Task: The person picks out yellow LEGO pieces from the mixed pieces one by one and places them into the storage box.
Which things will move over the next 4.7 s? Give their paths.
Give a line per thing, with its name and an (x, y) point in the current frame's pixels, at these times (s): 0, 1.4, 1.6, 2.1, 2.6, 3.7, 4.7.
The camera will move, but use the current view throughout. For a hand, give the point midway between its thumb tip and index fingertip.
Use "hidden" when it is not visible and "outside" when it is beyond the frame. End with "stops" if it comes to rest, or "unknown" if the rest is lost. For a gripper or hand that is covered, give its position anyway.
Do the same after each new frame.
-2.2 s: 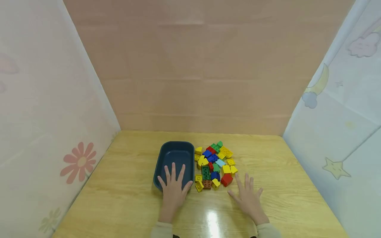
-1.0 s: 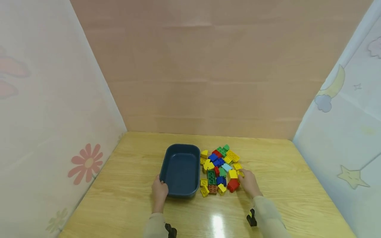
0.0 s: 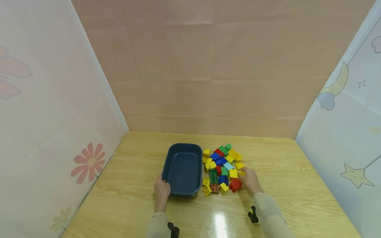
small yellow LEGO brick: (241, 173) (185, 184) (186, 185) (187, 189) (186, 189) (189, 188) (189, 188)
right hand: (244, 175) (185, 188) (186, 189) (188, 190) (188, 191) (215, 177) (226, 190)

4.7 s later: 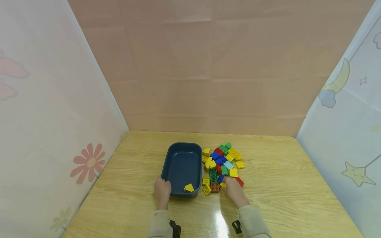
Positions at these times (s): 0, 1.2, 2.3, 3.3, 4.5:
small yellow LEGO brick: (223, 185) (215, 174) (189, 176) hidden (192, 181)
right hand: (226, 190) (217, 176) (192, 178) (193, 185) (200, 172)

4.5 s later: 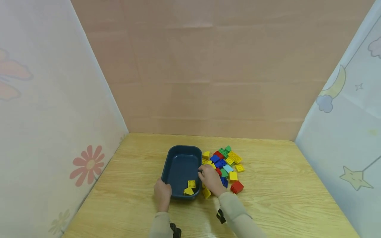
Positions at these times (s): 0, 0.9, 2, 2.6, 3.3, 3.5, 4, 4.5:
tall yellow LEGO block: (233, 177) hidden (233, 176) (232, 176) (230, 170) (225, 167) (209, 167) (184, 175)
right hand: (201, 175) (227, 171) (236, 178) (234, 179) (232, 172) (228, 170) (212, 170) (187, 181)

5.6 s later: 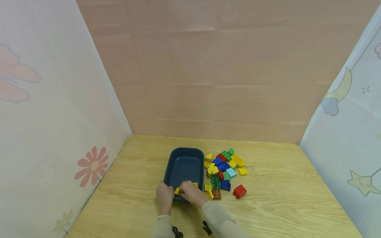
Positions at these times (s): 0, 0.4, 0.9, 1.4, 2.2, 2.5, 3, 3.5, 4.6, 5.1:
small yellow LEGO brick: (210, 195) (210, 195) (210, 195) (209, 195) (208, 195) (208, 195) (208, 194) (205, 176) (184, 185) (182, 187)
right hand: (181, 197) (182, 199) (183, 196) (193, 183) (211, 195) (211, 199) (210, 197) (210, 175) (188, 186) (186, 190)

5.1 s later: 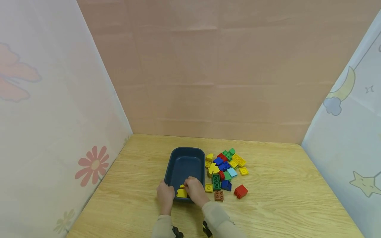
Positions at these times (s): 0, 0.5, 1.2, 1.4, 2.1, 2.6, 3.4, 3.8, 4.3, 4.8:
small yellow LEGO brick: (209, 188) (209, 188) hidden hidden (207, 186) hidden hidden hidden (209, 175) (199, 171)
right hand: (186, 190) (187, 191) (190, 179) (196, 176) (209, 188) (209, 193) (210, 194) (210, 189) (212, 176) (200, 172)

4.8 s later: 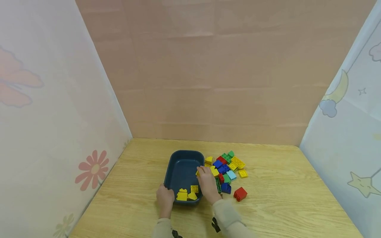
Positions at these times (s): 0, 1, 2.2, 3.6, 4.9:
small yellow LEGO brick: (198, 173) (184, 186) stops
right hand: (199, 174) (186, 188) (187, 182) (211, 175) (211, 171)

